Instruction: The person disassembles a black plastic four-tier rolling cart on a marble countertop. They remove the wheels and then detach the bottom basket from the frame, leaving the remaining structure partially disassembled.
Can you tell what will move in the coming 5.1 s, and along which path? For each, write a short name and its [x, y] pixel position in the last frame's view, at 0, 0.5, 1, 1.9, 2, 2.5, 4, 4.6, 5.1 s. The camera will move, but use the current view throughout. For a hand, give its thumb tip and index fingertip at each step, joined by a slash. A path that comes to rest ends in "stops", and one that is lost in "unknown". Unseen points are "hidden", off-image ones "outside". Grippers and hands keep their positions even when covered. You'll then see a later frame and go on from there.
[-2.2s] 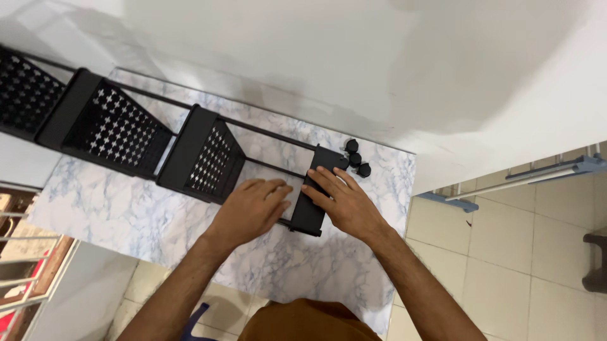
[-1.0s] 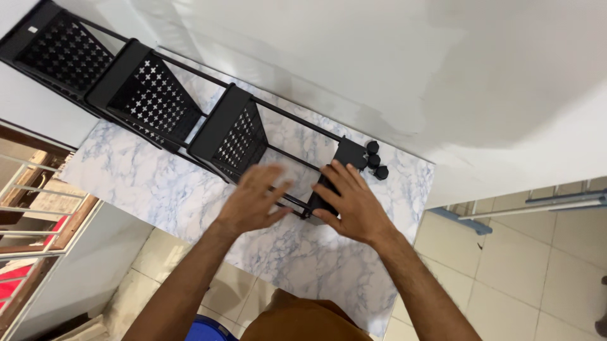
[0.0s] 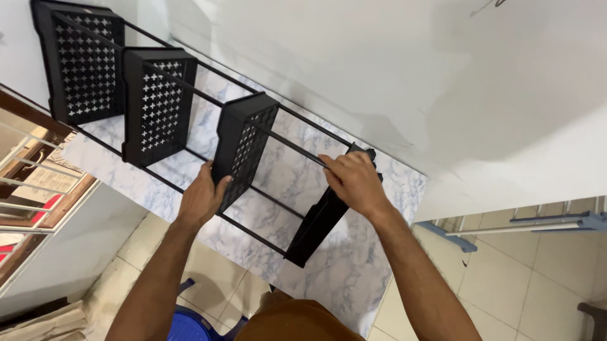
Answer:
black tiered cart frame: [163, 109] [179, 127] [174, 121] [174, 107] [175, 102] [158, 106] [157, 95] stops
black perforated plastic basket: [327, 210] [326, 228] [332, 217] [330, 213] [329, 214] [306, 237] [322, 186] stops
left hand: [230, 175]/[209, 160] [240, 175]/[226, 155] [243, 166]/[231, 147] [206, 162]/[189, 144] [197, 168]/[172, 149] [205, 156]/[194, 149] [250, 153]/[248, 137] [278, 210]/[287, 202] [276, 207]/[286, 203]
right hand: [327, 172]/[321, 158] [338, 167]/[336, 157] [283, 270]/[283, 241] [287, 258]/[282, 239] [291, 248]/[286, 229] [321, 198]/[309, 195] [316, 185]/[306, 177] stops

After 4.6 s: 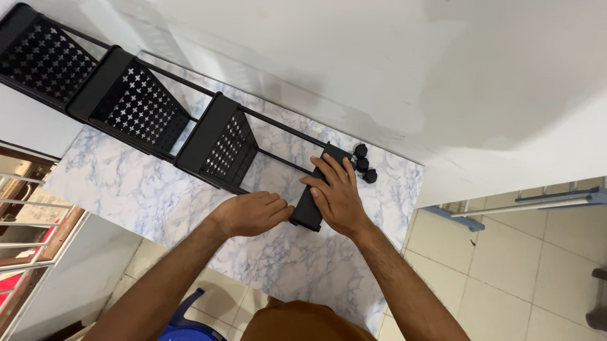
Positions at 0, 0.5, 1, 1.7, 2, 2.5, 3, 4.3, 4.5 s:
black tiered cart frame: [142, 110] [144, 109] [143, 110] [142, 110] [142, 109] [146, 108] [146, 106] [161, 109] [163, 115]
black perforated plastic basket: [320, 188] [320, 190] [321, 189] [320, 190] [320, 192] [320, 197] [321, 198] [330, 200] [328, 205]
left hand: [279, 217]/[287, 208] [277, 214]/[287, 208] [278, 213]/[289, 208] [301, 161]/[308, 139] [317, 160]/[323, 144] [323, 155]/[322, 153] [323, 156]/[323, 154] [308, 216]/[308, 208] [307, 217]/[307, 211]
right hand: [314, 189]/[304, 182] [314, 191]/[304, 183] [314, 191]/[306, 184] [325, 170]/[328, 149] [328, 172]/[330, 152] [327, 177]/[330, 156] [327, 179]/[328, 157] [314, 151]/[313, 158] [313, 153]/[315, 159]

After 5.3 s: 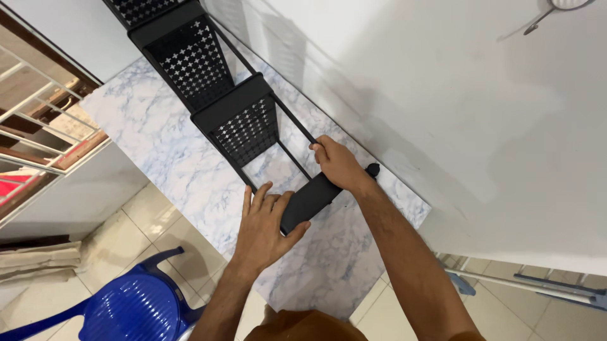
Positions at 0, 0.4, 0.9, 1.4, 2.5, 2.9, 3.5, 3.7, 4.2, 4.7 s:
black tiered cart frame: [190, 66] [193, 66] [196, 74] [193, 72] [193, 70] [191, 73] [197, 73] [195, 71] [189, 80] [190, 80]
black perforated plastic basket: [311, 199] [319, 195] [324, 197] [324, 194] [329, 196] [330, 199] [315, 214] [321, 207] [320, 215] [322, 217]
left hand: [307, 224]/[289, 191] [323, 212]/[298, 184] [326, 213]/[304, 190] [327, 210]/[307, 185] [330, 211]/[308, 191] [333, 215]/[313, 193] [265, 221]/[279, 194] [269, 230]/[279, 208] [280, 237]/[265, 220] [268, 219]/[273, 208]
right hand: [315, 144]/[317, 151] [303, 144]/[299, 143] [290, 138]/[300, 136] [293, 129]/[295, 143] [289, 121]/[286, 112] [293, 116]/[277, 120] [301, 165]/[299, 151] [295, 214]/[294, 209] [297, 219]/[303, 220] [297, 224]/[304, 222]

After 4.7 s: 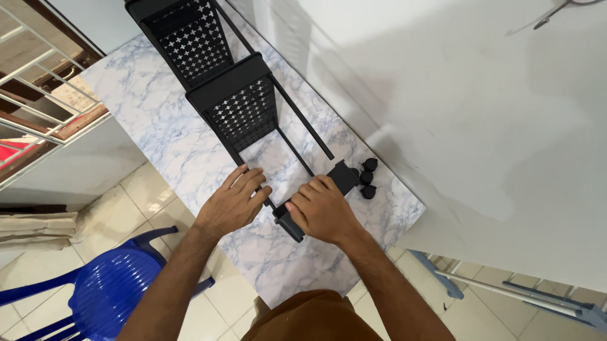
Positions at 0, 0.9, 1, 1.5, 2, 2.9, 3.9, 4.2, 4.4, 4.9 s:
black tiered cart frame: [192, 47] [193, 41] [192, 41] [190, 29] [199, 42] [210, 66] [181, 56] [174, 57] stops
black perforated plastic basket: [315, 201] [310, 201] [310, 203] [306, 206] [317, 215] [335, 208] [357, 182] [353, 182] [352, 181] [347, 179]
left hand: [261, 198]/[267, 188] [258, 68]/[246, 51] [266, 63]/[253, 48] [245, 51]/[234, 41] [221, 94]/[209, 78] [222, 156]/[210, 145] [248, 147]/[238, 137] [243, 153]/[230, 143] [242, 155]/[224, 141] [242, 155]/[231, 138]
right hand: [288, 205]/[296, 203] [347, 162]/[331, 169] [344, 164]/[326, 172] [353, 162]/[348, 166] [354, 163]/[376, 165] [359, 164]/[393, 148] [334, 187]/[370, 177] [321, 199]/[350, 192] [316, 203]/[337, 200] [308, 209]/[326, 203]

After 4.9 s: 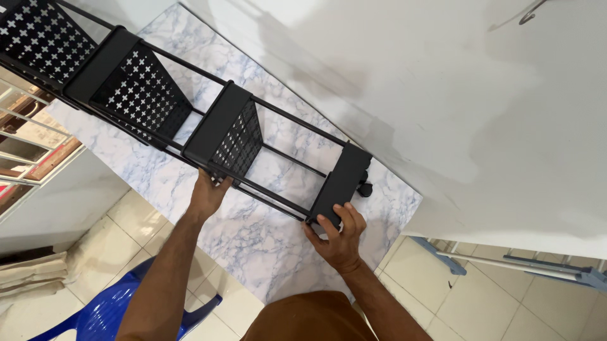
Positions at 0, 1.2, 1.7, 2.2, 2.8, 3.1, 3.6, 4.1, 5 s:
black tiered cart frame: [142, 97] [150, 91] [148, 84] [146, 86] [144, 90] [143, 90] [144, 87] [151, 91] [149, 92]
black perforated plastic basket: [340, 186] [329, 195] [306, 202] [302, 204] [301, 209] [308, 217] [324, 233] [353, 243] [341, 173]
left hand: [232, 177]/[218, 162] [217, 163]/[172, 142] [200, 156]/[151, 141] [253, 215]/[258, 199] [259, 221]/[264, 218] [271, 238]/[255, 220] [267, 234]/[254, 219] [294, 248]/[307, 235] [316, 207]/[309, 193]
right hand: [306, 223]/[322, 216] [298, 212]/[300, 212] [273, 214]/[276, 216] [283, 203]/[283, 200] [296, 198]/[296, 196] [303, 206]/[304, 203] [321, 249]/[341, 228] [355, 276]/[367, 246] [381, 212]/[380, 204]

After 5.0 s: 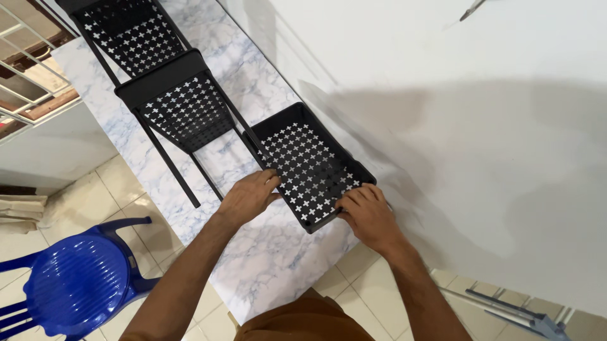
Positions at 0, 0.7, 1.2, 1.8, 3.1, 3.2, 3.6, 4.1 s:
black tiered cart frame: [140, 45] [140, 45] [140, 45] [140, 45] [138, 41] [134, 35] [130, 32] [127, 29]
black perforated plastic basket: [305, 167] [283, 129] [283, 123] [283, 122] [279, 119] stops
left hand: [279, 198]/[276, 182] [242, 176]/[215, 158] [248, 179]/[245, 169] [226, 200]/[224, 190] [165, 91]/[155, 82] [168, 85]/[157, 76] [171, 73]/[171, 78] [177, 73]/[169, 79]
right hand: [338, 215]/[339, 207] [312, 175]/[315, 170] [307, 165]/[308, 161] [316, 168]/[306, 162] [201, 170]/[184, 178] [196, 169]/[177, 174] [197, 165]/[183, 173] [195, 160]/[177, 166]

